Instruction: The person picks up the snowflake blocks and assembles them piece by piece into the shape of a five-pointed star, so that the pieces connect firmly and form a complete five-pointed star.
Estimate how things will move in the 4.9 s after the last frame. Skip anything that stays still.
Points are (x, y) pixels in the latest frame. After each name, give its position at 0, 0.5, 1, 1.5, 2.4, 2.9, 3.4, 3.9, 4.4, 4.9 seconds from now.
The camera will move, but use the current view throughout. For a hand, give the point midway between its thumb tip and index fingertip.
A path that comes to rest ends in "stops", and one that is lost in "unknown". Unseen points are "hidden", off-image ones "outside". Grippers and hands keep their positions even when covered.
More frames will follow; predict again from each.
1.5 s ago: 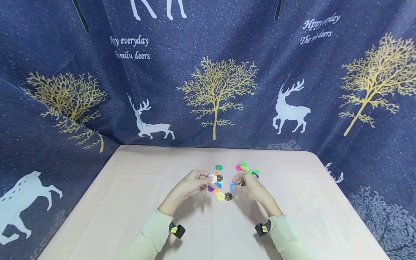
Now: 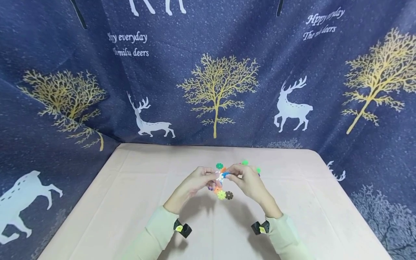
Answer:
joined white and orange snowflake blocks: (221, 176) (222, 173) (224, 173) (224, 176) (236, 170) (241, 175) (242, 179) (241, 179) (243, 178) (245, 177)
blue snowflake block: (225, 174) (227, 172) (228, 172) (229, 173) (242, 171) (246, 176) (245, 178) (246, 178) stops
teal green snowflake block: hidden hidden hidden hidden (201, 186) (201, 188) (201, 183) (201, 184) (201, 182) (206, 176)
left hand: (220, 177) (222, 175) (223, 176) (222, 176) (209, 177) (204, 182) (201, 185) (200, 186) (201, 185) (207, 179)
right hand: (225, 176) (227, 174) (227, 174) (228, 176) (241, 174) (246, 179) (247, 180) (241, 177) (227, 180) (220, 193)

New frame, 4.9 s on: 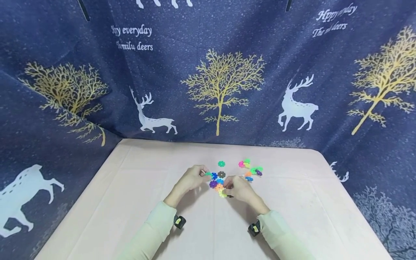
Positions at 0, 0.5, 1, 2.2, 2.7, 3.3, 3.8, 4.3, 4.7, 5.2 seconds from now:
teal green snowflake block: (209, 174) (211, 172) (215, 172) (220, 178) stops
yellow snowflake block: (222, 194) (222, 193) (226, 188) (226, 175) (225, 175) (227, 174) stops
left hand: (210, 177) (211, 175) (214, 177) (217, 179) (220, 177) stops
right hand: (222, 191) (223, 195) (227, 190) (226, 177) (224, 178) (226, 177) (227, 173) stops

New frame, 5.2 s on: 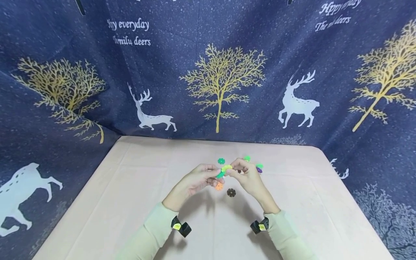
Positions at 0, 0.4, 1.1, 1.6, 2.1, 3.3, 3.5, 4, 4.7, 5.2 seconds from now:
teal green snowflake block: (221, 175) (221, 173) (216, 174) (214, 173) (214, 174) (219, 176) (220, 177) (221, 178) (223, 177) (229, 175)
yellow snowflake block: (226, 168) (226, 168) (221, 170) (218, 168) (218, 169) (222, 169) (223, 171) (224, 171) (226, 170) (234, 170)
brown snowflake block: (231, 192) (231, 192) (231, 192) (231, 192) (229, 191) (226, 175) (227, 175) (228, 175) (228, 173) (236, 174)
right hand: (228, 172) (226, 173) (224, 181) (231, 195) (230, 193) (228, 176) (228, 176) (229, 175) (228, 174) (236, 175)

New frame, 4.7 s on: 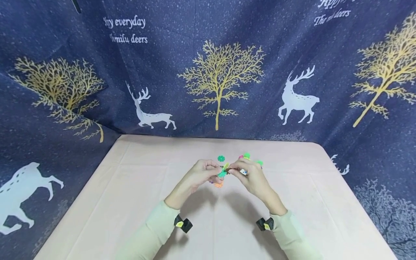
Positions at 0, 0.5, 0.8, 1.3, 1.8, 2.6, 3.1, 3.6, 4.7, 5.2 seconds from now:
teal green snowflake block: (222, 174) (229, 172) (240, 167) (254, 166) (255, 173) stops
yellow snowflake block: (226, 167) (233, 167) (246, 163) (260, 164) (261, 172) stops
brown snowflake block: (228, 170) (235, 171) (247, 166) (260, 169) (261, 176) stops
orange snowflake block: (218, 185) (218, 185) (218, 185) (218, 185) (218, 185) (218, 185) (218, 185) (219, 183) (221, 173) (223, 174)
left hand: (221, 171) (217, 173) (211, 174) (208, 173) (212, 178) (210, 181) (208, 184) (207, 184) (212, 177) (214, 176)
right hand: (228, 172) (235, 172) (247, 168) (260, 169) (263, 174) (244, 174) (221, 184) (217, 186) (220, 176) (222, 176)

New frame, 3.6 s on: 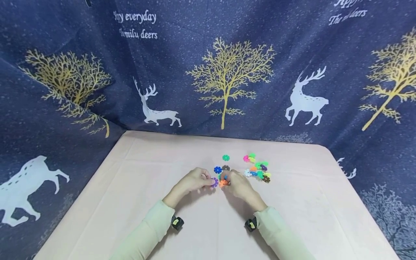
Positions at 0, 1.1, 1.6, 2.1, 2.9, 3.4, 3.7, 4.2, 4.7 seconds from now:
purple snowflake block: (215, 182) (219, 175) (222, 175) (224, 174) (221, 174) (217, 172) stops
orange snowflake block: (224, 183) (227, 172) (230, 174) (232, 172) (227, 170) (223, 168) (221, 166) stops
left hand: (212, 183) (217, 176) (220, 175) (223, 174) (220, 175) (214, 173) stops
right hand: (221, 186) (226, 175) (228, 176) (229, 175) (225, 173) (221, 174) (221, 176) stops

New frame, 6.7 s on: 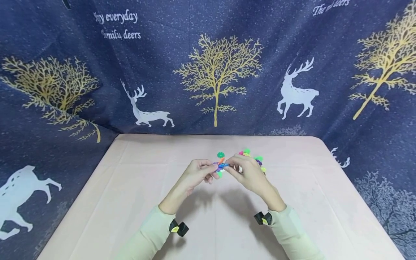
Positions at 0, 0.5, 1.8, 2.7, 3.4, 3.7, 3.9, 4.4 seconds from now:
purple snowflake block: (217, 167) (213, 168) (208, 174) (209, 174) (209, 174) (210, 175) (210, 175) (214, 178)
orange snowflake block: (222, 161) (218, 163) (213, 169) (215, 169) (216, 170) (216, 171) (217, 172) (220, 174)
blue snowflake block: (223, 165) (220, 167) (214, 176) (216, 176) (217, 177) (217, 179) (218, 179) (222, 182)
light green snowflake block: (219, 174) (219, 174) (218, 176) (225, 168) (225, 165) (224, 167) (224, 168) (227, 170)
left hand: (218, 169) (213, 170) (207, 174) (208, 174) (210, 175) (210, 176) (210, 176) (213, 178)
right hand: (224, 168) (223, 170) (218, 178) (225, 169) (226, 163) (225, 166) stops

